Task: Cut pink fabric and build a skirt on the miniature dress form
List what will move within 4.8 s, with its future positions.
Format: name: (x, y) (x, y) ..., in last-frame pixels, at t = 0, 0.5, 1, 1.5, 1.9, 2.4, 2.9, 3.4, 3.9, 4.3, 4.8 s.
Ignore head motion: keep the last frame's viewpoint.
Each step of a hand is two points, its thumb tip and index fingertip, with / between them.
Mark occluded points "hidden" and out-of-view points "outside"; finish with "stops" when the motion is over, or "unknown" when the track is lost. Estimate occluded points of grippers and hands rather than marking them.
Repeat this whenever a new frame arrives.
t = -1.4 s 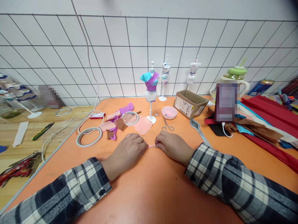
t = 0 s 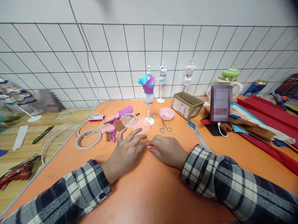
pink fabric piece for pleating: (148, 147) (148, 149) (147, 150) (146, 149) (151, 158) (146, 147) (144, 147) (143, 150) (144, 150) (141, 155) (146, 148)
small metal scissors: (165, 127) (165, 127) (165, 127) (163, 126) (155, 140) (149, 143) stops
left hand: (143, 146)/(146, 148) (149, 151)/(149, 148) (146, 149)/(146, 153) (144, 149)/(145, 152) (149, 158)/(151, 160) (146, 146)/(148, 149) (145, 144)/(144, 148) (147, 144)/(146, 149) (146, 145)/(147, 148) stops
right hand: (150, 148)/(149, 145) (151, 148)/(150, 148) (150, 150)/(149, 151) (169, 127)/(169, 126) (161, 138)/(161, 139) (156, 136)/(155, 138) (147, 144)/(148, 146) (147, 143)/(148, 147) (147, 145)/(148, 148) stops

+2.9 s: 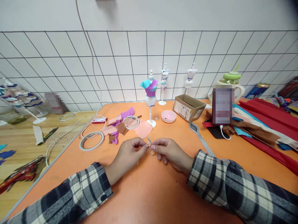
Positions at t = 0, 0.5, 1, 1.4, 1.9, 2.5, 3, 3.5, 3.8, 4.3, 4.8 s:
pink fabric piece for pleating: (147, 149) (146, 153) (146, 152) (143, 157) (149, 151) (145, 145) (143, 155) (148, 149) (149, 148) (148, 148) (146, 142)
left hand: (147, 146)/(146, 151) (150, 146)/(148, 151) (148, 147)/(149, 150) (150, 147)/(149, 153) (148, 149)/(149, 152) (145, 143)/(146, 145) (150, 147)/(148, 151) (149, 146)/(149, 151) (149, 146)/(150, 149) (149, 146)/(150, 149) (146, 142)/(146, 143)

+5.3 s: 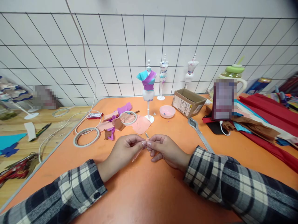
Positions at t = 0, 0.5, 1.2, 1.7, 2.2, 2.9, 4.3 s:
pink fabric piece for pleating: (140, 151) (139, 153) (145, 145) (145, 145) (150, 164) (151, 160) (141, 152)
left hand: (147, 142)/(146, 147) (147, 143)/(145, 148) (146, 144)/(147, 147) (143, 144)/(145, 147) (142, 162)/(151, 166) (145, 158)/(151, 163) (145, 144)/(144, 148)
right hand: (146, 144)/(149, 146) (146, 144)/(148, 146) (145, 144)/(150, 147) (149, 147)/(146, 150) (150, 163)/(149, 162) (152, 157)/(150, 159) (150, 146)/(148, 145)

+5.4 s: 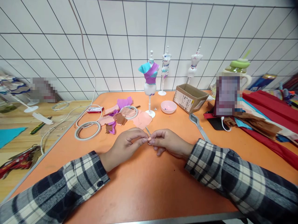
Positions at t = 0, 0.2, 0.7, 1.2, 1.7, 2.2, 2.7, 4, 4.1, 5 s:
pink fabric piece for pleating: (149, 140) (151, 146) (151, 154) (152, 154) (152, 150) (151, 148) (151, 147) (151, 149) (151, 149) (143, 148)
left hand: (147, 139)/(148, 142) (144, 144)/(150, 147) (145, 152)/(150, 155) (144, 152)/(149, 157) (144, 149)/(150, 151) (145, 146)/(149, 148) (145, 145)/(150, 147) (149, 149)/(150, 151) (149, 149)/(149, 152) (148, 143)/(146, 145)
right hand: (148, 142)/(148, 143) (149, 145)/(151, 146) (152, 141)/(149, 141) (149, 151)/(150, 153) (151, 147)/(151, 147) (151, 144)/(152, 145) (151, 143)/(151, 144) (152, 144)/(152, 146) (152, 145)/(152, 146) (151, 143)/(149, 142)

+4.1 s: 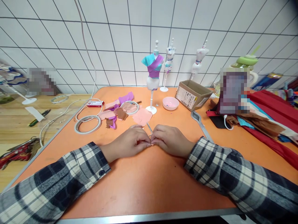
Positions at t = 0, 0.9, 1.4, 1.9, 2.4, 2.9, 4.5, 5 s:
pink fabric piece for pleating: (152, 144) (144, 143) (137, 152) (138, 150) (145, 134) (144, 127) (156, 97) (153, 92)
left hand: (151, 144)/(150, 147) (149, 138)/(147, 141) (151, 145)/(150, 149) (150, 142)/(149, 146) (147, 129)/(146, 131) (148, 131)/(145, 117) (137, 85)/(139, 80) (154, 79)/(152, 73)
right hand: (153, 141)/(153, 142) (152, 139)/(150, 138) (155, 143)/(151, 145) (152, 142)/(150, 141) (156, 130)/(154, 130) (156, 126)/(157, 125) (155, 89)/(155, 91) (155, 86)/(155, 90)

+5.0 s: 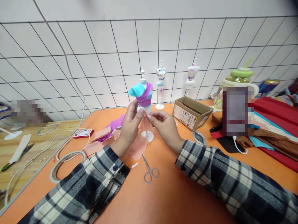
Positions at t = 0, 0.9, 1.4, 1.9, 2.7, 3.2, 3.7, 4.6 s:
left hand: (144, 109)/(143, 100) (150, 112)/(147, 106) (149, 113)/(148, 105) (148, 112)/(141, 100) (148, 112)/(141, 105) (145, 113)/(141, 105) (146, 112)/(146, 109) (141, 109)/(146, 113)
right hand: (147, 116)/(148, 118) (148, 118)/(152, 119) (149, 115)/(153, 113) (153, 121)/(153, 119) (152, 122)/(151, 122) (152, 125)/(153, 127) (156, 130)/(147, 118) (158, 131)/(160, 111)

